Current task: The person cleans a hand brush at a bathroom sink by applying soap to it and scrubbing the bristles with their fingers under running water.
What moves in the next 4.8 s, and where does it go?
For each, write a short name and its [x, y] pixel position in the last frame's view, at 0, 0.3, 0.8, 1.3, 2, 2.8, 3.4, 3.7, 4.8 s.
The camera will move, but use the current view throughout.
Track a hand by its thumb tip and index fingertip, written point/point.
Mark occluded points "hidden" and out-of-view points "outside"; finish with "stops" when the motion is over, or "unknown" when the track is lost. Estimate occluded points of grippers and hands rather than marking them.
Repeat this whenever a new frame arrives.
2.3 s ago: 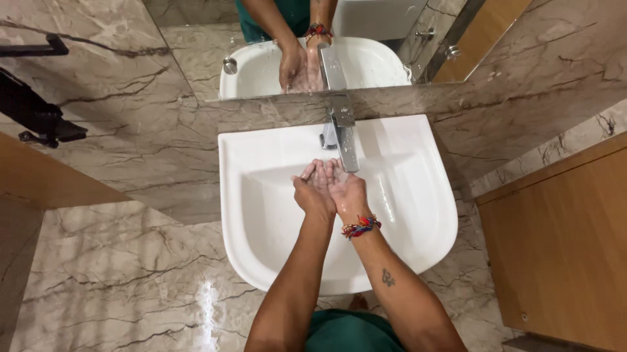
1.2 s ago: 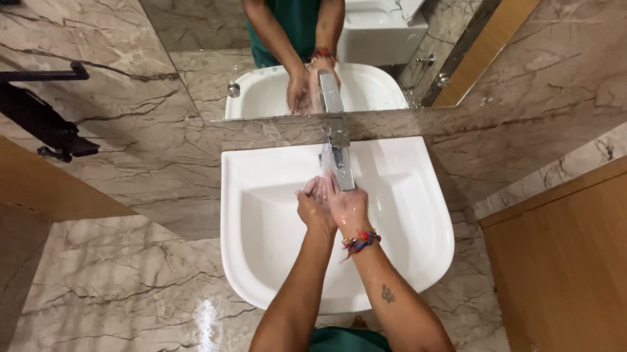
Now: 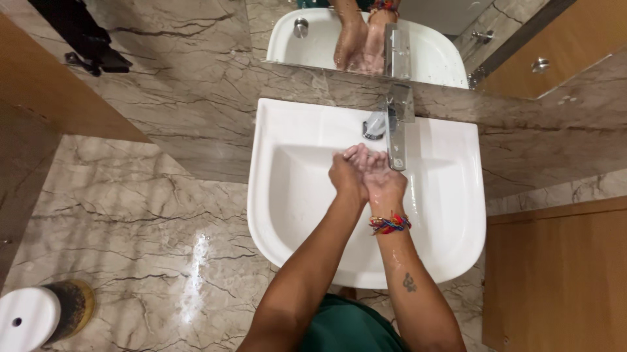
left hand: [337, 155]/[355, 150] [344, 151]/[364, 152] [349, 142]/[352, 137] [348, 144]/[353, 118] [292, 154]/[276, 127] [366, 176]/[379, 169] [375, 144]/[388, 149] [340, 187]/[343, 176] [319, 220]/[309, 206]
right hand: [389, 159]/[386, 156] [391, 163]/[388, 160] [385, 161]/[375, 149] [382, 150]/[368, 133] [379, 150]/[367, 137] [383, 142]/[377, 142] [378, 144]/[364, 146] [381, 136]/[377, 145] [393, 127]/[367, 122]

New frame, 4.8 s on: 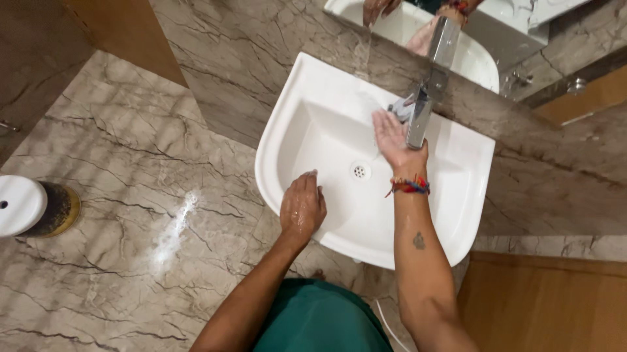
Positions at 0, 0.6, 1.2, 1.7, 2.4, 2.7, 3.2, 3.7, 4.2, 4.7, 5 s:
left hand: [318, 190]/[313, 174] [318, 188]/[315, 172] [303, 198]/[297, 172] [288, 197]/[269, 188] [302, 197]/[284, 190] [309, 202]/[296, 198] [322, 209]/[303, 208] [333, 214]/[314, 213] [344, 220]/[328, 216] [354, 222]/[338, 222] [359, 230]/[341, 232]
right hand: [416, 122]/[391, 111] [389, 132]/[378, 128] [392, 129]/[385, 130] [402, 135]/[400, 138] [378, 143]/[373, 147] [387, 138]/[380, 134] [375, 166]/[367, 173] [363, 194]/[360, 204] [364, 154]/[367, 158] [367, 138]/[373, 138] [365, 165]/[363, 171]

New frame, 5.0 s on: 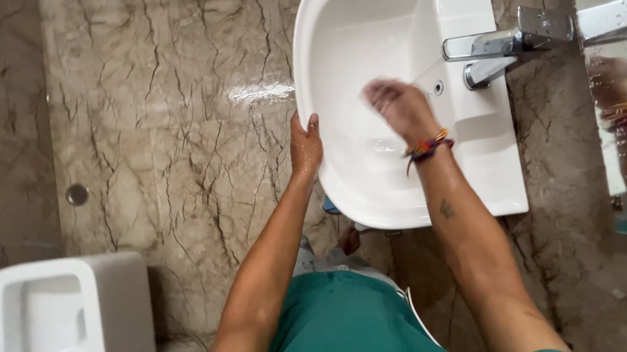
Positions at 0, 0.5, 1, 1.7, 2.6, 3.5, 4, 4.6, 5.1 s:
left hand: [314, 114]/[305, 109] [302, 127]/[292, 120] [304, 132]/[289, 130] [303, 139]/[290, 144] [333, 163]/[307, 141] [429, 74]/[434, 87] [366, 75]/[378, 81] [395, 75]/[410, 81] [416, 33]/[433, 20]
right hand: [387, 82]/[378, 81] [341, 129]/[338, 137] [367, 61]/[363, 65] [353, 101]/[348, 119] [373, 92]/[367, 103] [466, 104]/[448, 99] [444, 77]/[442, 63] [458, 46]/[443, 34] [456, 67]/[457, 48]

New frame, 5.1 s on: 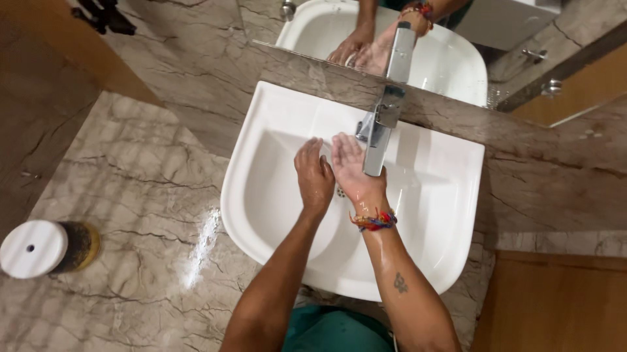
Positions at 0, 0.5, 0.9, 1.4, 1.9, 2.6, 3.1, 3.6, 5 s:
left hand: [324, 159]/[321, 143] [325, 160]/[330, 136] [330, 145]/[344, 123] [293, 124]/[295, 95] [337, 141]/[344, 135] [325, 144]/[348, 147] [339, 152]/[356, 153] [325, 150]/[345, 151] [316, 157]/[342, 154]
right hand: [370, 148]/[350, 136] [378, 143]/[364, 120] [357, 145]/[342, 127] [380, 172]/[371, 155] [379, 161]/[377, 144] [382, 179]/[379, 167] [393, 180]/[389, 165] [376, 171]/[368, 159] [371, 172]/[365, 167]

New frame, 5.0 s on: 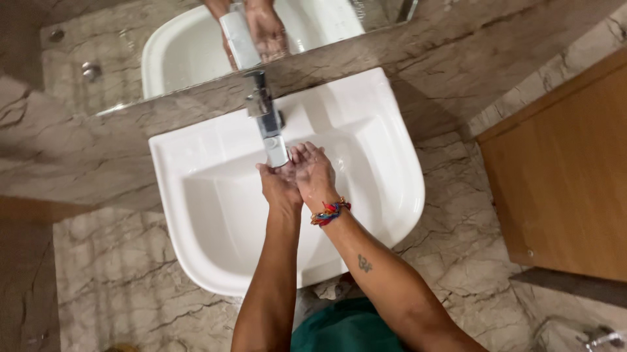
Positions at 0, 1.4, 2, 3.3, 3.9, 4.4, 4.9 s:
left hand: [258, 166]/[279, 148] [256, 149]/[278, 140] [226, 166]/[236, 147] [262, 164]/[279, 146] [257, 162]/[272, 143] [212, 230]/[214, 208] [244, 158]/[268, 145]
right hand: [314, 146]/[306, 145] [316, 140]/[310, 143] [276, 142]/[265, 134] [319, 136]/[312, 136] [309, 129]/[302, 131] [239, 184]/[231, 186] [309, 137]/[303, 137]

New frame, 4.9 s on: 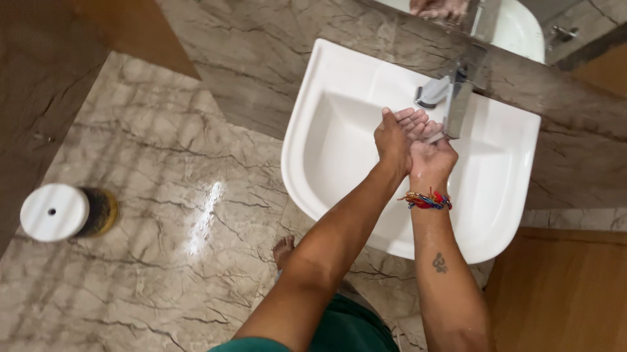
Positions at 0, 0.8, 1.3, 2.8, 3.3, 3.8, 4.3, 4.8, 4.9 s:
left hand: [384, 110]/[412, 113] [370, 158]/[373, 174] [364, 135]/[377, 143] [390, 116]/[410, 126] [394, 112]/[408, 125] [409, 119]/[423, 125] [393, 107]/[403, 119] [404, 116]/[415, 128] [410, 118]/[421, 132]
right hand: [440, 130]/[438, 126] [393, 177]/[388, 188] [427, 144]/[420, 139] [442, 154]/[436, 140] [431, 156]/[425, 143] [442, 157]/[438, 150] [426, 153]/[424, 139] [415, 160]/[413, 155] [427, 161]/[427, 154]

